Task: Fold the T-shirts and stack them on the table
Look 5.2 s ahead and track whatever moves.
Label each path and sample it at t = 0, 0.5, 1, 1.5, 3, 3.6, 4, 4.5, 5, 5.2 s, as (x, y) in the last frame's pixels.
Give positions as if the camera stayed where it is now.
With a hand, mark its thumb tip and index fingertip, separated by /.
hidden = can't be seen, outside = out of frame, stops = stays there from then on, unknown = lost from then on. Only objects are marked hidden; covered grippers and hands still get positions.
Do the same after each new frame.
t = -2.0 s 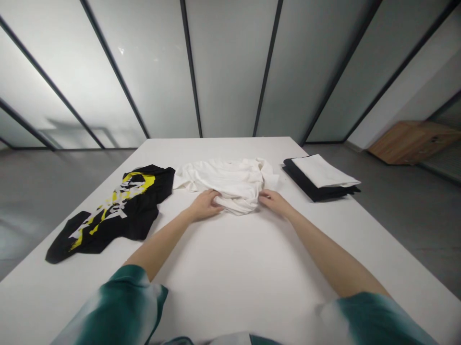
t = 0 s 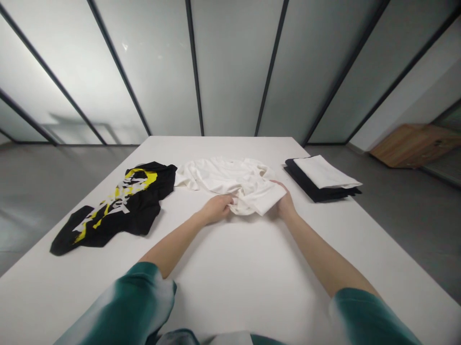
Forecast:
white T-shirt: (232, 183) (233, 199) (230, 200) (234, 199) (233, 201) (231, 203) (231, 201) (231, 204) stops
left hand: (227, 206)/(233, 206) (189, 216)/(194, 217) (216, 192)/(210, 184) (207, 186)/(203, 188) (220, 192)/(214, 181) (213, 187)/(207, 185) (212, 188)/(207, 186) (212, 188)/(208, 185) (209, 194)/(205, 186) (209, 195)/(205, 187)
right hand: (275, 186)/(270, 183) (292, 214)/(286, 213) (258, 198)/(261, 187) (267, 198)/(268, 193) (258, 205)/(259, 193) (274, 183)/(278, 172) (286, 156)/(281, 154) (285, 186)/(282, 183) (281, 176)/(280, 171) (281, 168)/(280, 168)

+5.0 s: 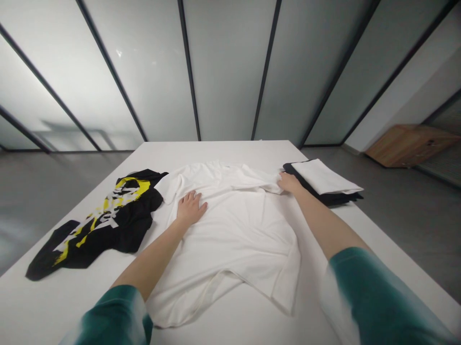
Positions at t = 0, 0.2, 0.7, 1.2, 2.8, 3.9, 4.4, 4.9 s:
left hand: (205, 203)/(201, 194) (205, 204)/(201, 195) (205, 203)/(201, 195) (206, 204)/(201, 194) (202, 190)/(198, 180) (213, 199)/(212, 192) (219, 207)/(219, 191) (279, 239)/(279, 222)
right hand: (280, 181)/(278, 176) (279, 173)/(278, 173) (285, 160)/(281, 157) (271, 166)/(270, 158) (259, 187)/(259, 181) (291, 165)/(290, 161) (300, 174)/(298, 166) (297, 173)/(293, 166)

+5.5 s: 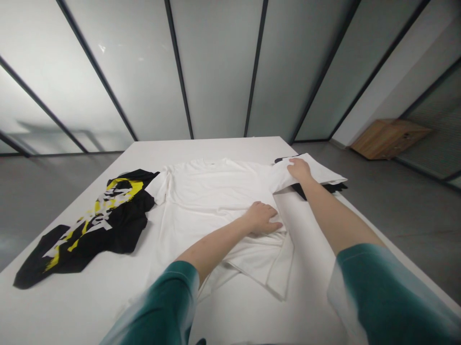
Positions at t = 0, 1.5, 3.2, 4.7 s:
left hand: (282, 225)/(276, 217) (215, 192)/(214, 186) (148, 174)/(147, 176) (187, 185)/(184, 183)
right hand: (289, 166)/(287, 161) (236, 186)/(239, 177) (267, 184)/(265, 185) (265, 185)/(264, 187)

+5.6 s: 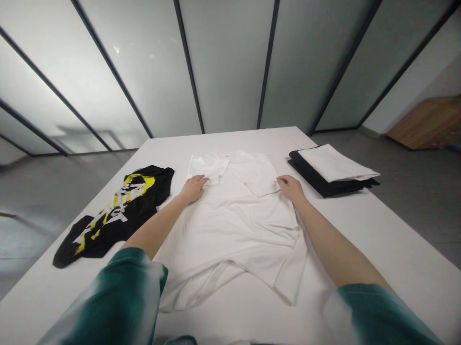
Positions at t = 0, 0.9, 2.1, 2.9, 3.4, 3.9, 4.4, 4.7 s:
left hand: (201, 188)/(208, 180) (203, 181)/(202, 177) (210, 192)/(207, 185) (216, 183)/(214, 176) (217, 183)/(215, 176) (215, 177)/(209, 169) stops
right hand: (278, 181)/(276, 182) (277, 181)/(274, 179) (264, 190)/(262, 184) (240, 178)/(242, 178) (252, 168)/(250, 169) (264, 175)/(267, 169) (240, 175)/(237, 170) (241, 172)/(239, 169)

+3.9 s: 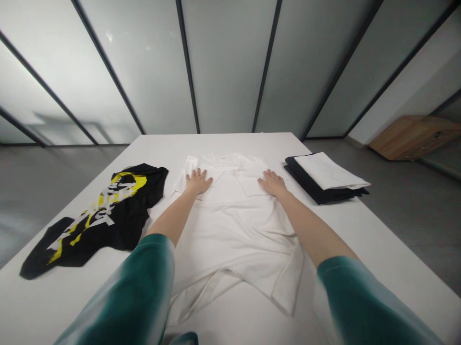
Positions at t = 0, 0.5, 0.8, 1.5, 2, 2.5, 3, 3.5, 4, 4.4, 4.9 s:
left hand: (211, 179)/(205, 171) (211, 179)/(205, 171) (212, 179)/(205, 171) (212, 179)/(205, 171) (232, 164)/(231, 162) (241, 169)/(242, 163) (245, 166)/(242, 158) (228, 181)/(220, 171) (190, 198)/(182, 187) (202, 189)/(195, 184) (208, 179)/(200, 172)
right hand: (260, 179)/(263, 173) (236, 179)/(233, 173) (237, 175)/(236, 172) (247, 173)/(251, 168) (269, 183)/(266, 179) (270, 184)/(267, 183) (267, 185)/(264, 182) (258, 189)/(259, 181) (267, 186)/(269, 181) (252, 193)/(254, 184) (248, 183)/(251, 174)

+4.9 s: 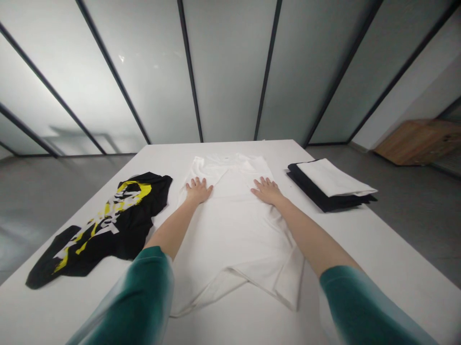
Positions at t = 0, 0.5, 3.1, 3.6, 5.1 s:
white T-shirt: (230, 207) (231, 208) (232, 221) (231, 196) (236, 215)
left hand: (212, 186)/(204, 179) (200, 207)/(194, 193) unknown
right hand: (251, 190)/(254, 181) (269, 207)/(269, 195) (330, 258)/(337, 255) (289, 177)/(291, 172) (296, 212)/(298, 212)

